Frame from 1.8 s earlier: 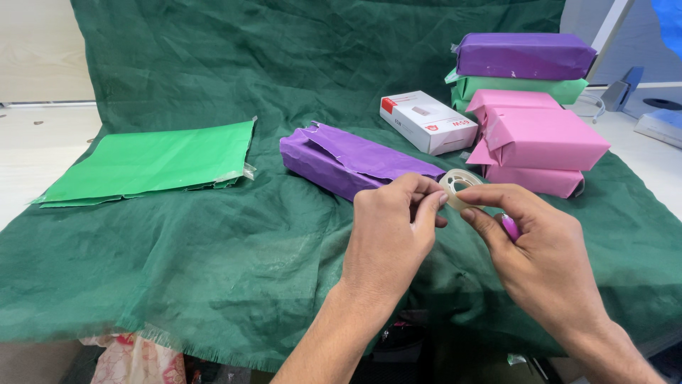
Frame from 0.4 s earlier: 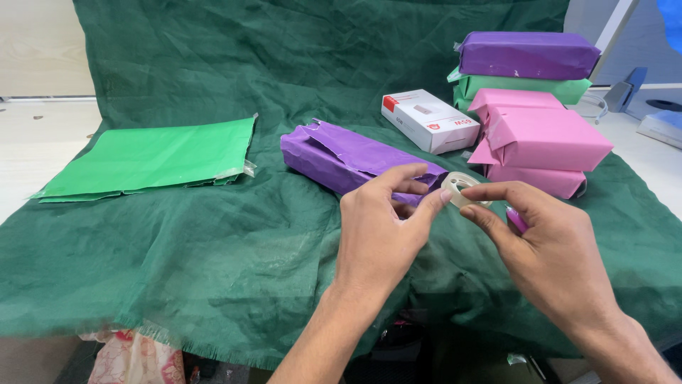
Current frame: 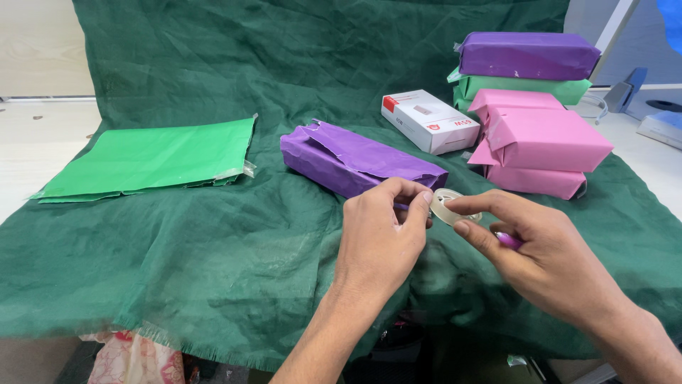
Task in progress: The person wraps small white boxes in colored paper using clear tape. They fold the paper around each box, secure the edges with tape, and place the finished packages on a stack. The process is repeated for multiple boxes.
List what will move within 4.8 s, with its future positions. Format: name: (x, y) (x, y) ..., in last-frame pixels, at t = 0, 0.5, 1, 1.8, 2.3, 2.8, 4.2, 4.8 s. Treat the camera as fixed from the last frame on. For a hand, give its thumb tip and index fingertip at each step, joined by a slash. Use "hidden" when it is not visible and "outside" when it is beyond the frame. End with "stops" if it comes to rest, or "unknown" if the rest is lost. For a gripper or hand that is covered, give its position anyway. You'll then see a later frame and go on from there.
clear tape roll: (454, 207) (452, 210) (449, 216) (439, 213) (445, 230) hidden (481, 208) (478, 212)
pink-purple pen: (508, 240) (509, 227) (510, 228) (476, 220) (469, 226) hidden (508, 219) (490, 235)
left hand: (427, 193)/(426, 196) (419, 184)/(431, 200) (437, 195)/(424, 197) (461, 217)/(418, 200) (467, 226)/(449, 215) (464, 228)/(450, 227) (400, 183)/(400, 194) (390, 173)/(396, 186)
right hand: (457, 231)/(451, 207) (460, 222)/(456, 211) (462, 229)/(451, 211) (485, 225)/(467, 215) (474, 227)/(468, 218) (474, 228)/(468, 224) (480, 226)/(487, 208) (426, 186)/(425, 210)

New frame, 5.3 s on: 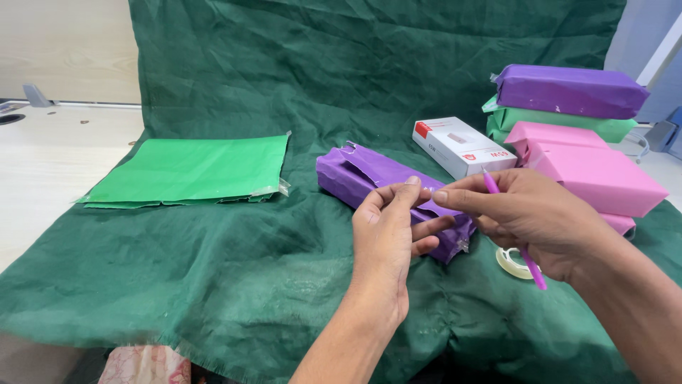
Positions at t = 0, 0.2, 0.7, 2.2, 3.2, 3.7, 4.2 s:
pink-purple pen: (515, 229) (490, 202) (386, 134) hidden (392, 149) (509, 155) (558, 250)
box partly wrapped in purple paper: (393, 197) (393, 197) (393, 197) (393, 197) (393, 197) (393, 197) (408, 194)
piece of clear tape: (427, 191) (412, 170) (367, 150) (355, 179) stops
left hand: (410, 180)/(414, 191) (392, 162)/(399, 172) (356, 143)/(353, 151) (346, 177)/(341, 185) (354, 175)/(347, 178) (351, 176)/(352, 182) (435, 239)/(431, 203)
right hand: (446, 190)/(442, 208) (424, 166)/(425, 183) (375, 145)/(379, 161) (361, 178)/(388, 173) (369, 172)/(380, 174) (483, 171)/(476, 168) (522, 278)/(513, 252)

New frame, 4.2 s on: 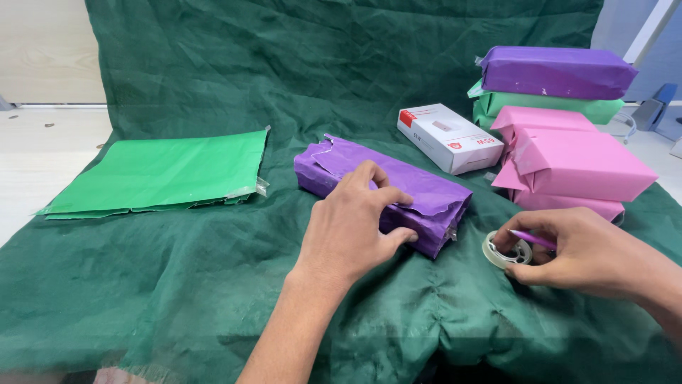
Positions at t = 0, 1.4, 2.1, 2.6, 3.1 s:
clear tape roll: (507, 250) (467, 216) (469, 222) (475, 221) (469, 224)
pink-purple pen: (535, 240) (503, 249) (503, 255) (511, 250) (507, 249)
box partly wrapped in purple paper: (382, 192) (373, 176) stops
left hand: (411, 238)/(406, 201) (457, 226)/(441, 218) (452, 216)/(436, 211) (459, 214)/(452, 205) (440, 208)/(443, 217)
right hand: (500, 270)/(491, 244) (477, 247)/(472, 221) (473, 252)/(474, 224) (479, 250)/(478, 221) (470, 247)/(467, 213)

